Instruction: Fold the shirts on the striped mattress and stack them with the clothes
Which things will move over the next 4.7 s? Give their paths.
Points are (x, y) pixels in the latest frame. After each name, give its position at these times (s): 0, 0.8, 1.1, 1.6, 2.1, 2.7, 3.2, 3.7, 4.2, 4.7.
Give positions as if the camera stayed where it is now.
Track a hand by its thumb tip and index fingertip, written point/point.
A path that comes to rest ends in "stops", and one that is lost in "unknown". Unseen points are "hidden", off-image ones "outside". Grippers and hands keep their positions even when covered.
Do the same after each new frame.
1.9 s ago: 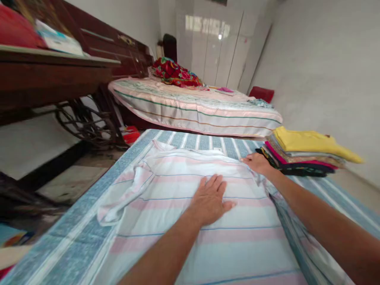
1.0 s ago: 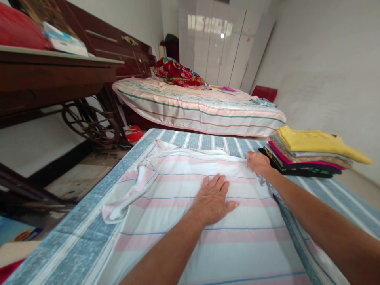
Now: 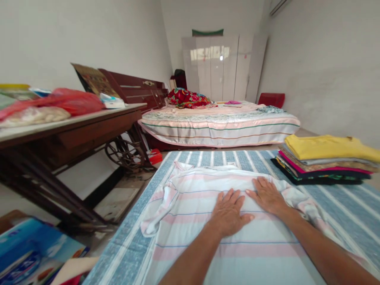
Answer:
white long-sleeved shirt with pink stripes: (229, 234) (226, 235) (225, 235) (231, 240) (231, 252) (237, 270) (235, 273) (235, 265) (228, 251) (227, 249)
left hand: (254, 217)/(245, 198) (194, 182)/(190, 175) (197, 193)/(193, 183) (205, 213)/(198, 200) (195, 218)/(189, 205) (209, 243)/(200, 221) (254, 241)/(241, 216) (265, 252)/(246, 218) (263, 225)/(242, 202) (262, 226)/(242, 203)
right hand: (249, 191)/(254, 181) (249, 192)/(254, 182) (249, 191)/(254, 181) (250, 196)/(253, 182) (260, 224)/(264, 203) (276, 282)/(275, 239) (264, 256)/(269, 223) (276, 260)/(285, 229) (277, 261)/(284, 230) (271, 246)/(276, 218)

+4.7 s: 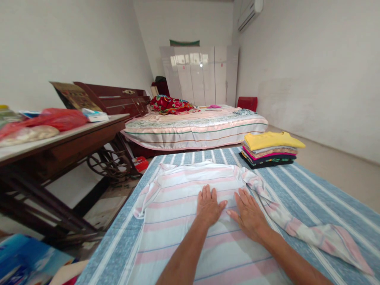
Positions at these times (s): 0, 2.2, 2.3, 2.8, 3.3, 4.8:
white long-sleeved shirt with pink stripes: (201, 220) (198, 208) (201, 211) (200, 210) (201, 211) (199, 207)
left hand: (225, 201)/(214, 189) (226, 202)/(221, 192) (226, 202)/(221, 192) (226, 202)/(221, 192) (226, 202)/(221, 191) (227, 203)/(226, 195)

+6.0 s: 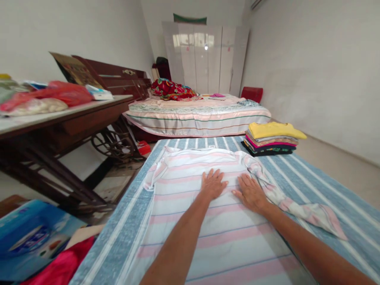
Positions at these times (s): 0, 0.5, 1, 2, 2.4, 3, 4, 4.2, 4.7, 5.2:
white long-sleeved shirt with pink stripes: (205, 202) (207, 207) (209, 208) (212, 209) stops
left hand: (227, 181)/(224, 173) (224, 191)/(218, 180) (241, 205)/(232, 190) (215, 200)/(205, 188) (198, 194)/(188, 185) outside outside outside outside outside
right hand: (232, 194)/(237, 180) (239, 233)/(238, 208) (257, 270)/(254, 236) outside outside outside outside outside outside outside

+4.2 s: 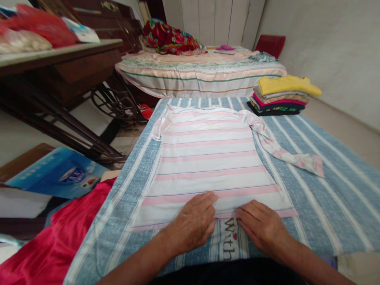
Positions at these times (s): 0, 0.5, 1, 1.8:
left hand: (213, 221)/(215, 215) (215, 225)/(217, 213) (214, 227)/(219, 221) (206, 225)/(209, 226)
right hand: (243, 219)/(236, 218) (243, 215)/(239, 220) (249, 226)/(239, 226) (245, 220)/(237, 225)

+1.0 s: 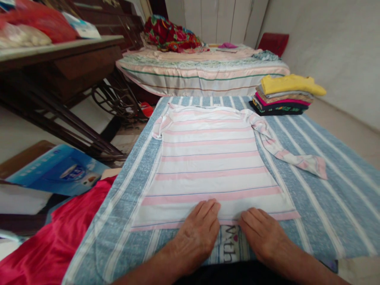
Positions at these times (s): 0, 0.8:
left hand: (214, 229)/(220, 222) (206, 226)/(209, 228)

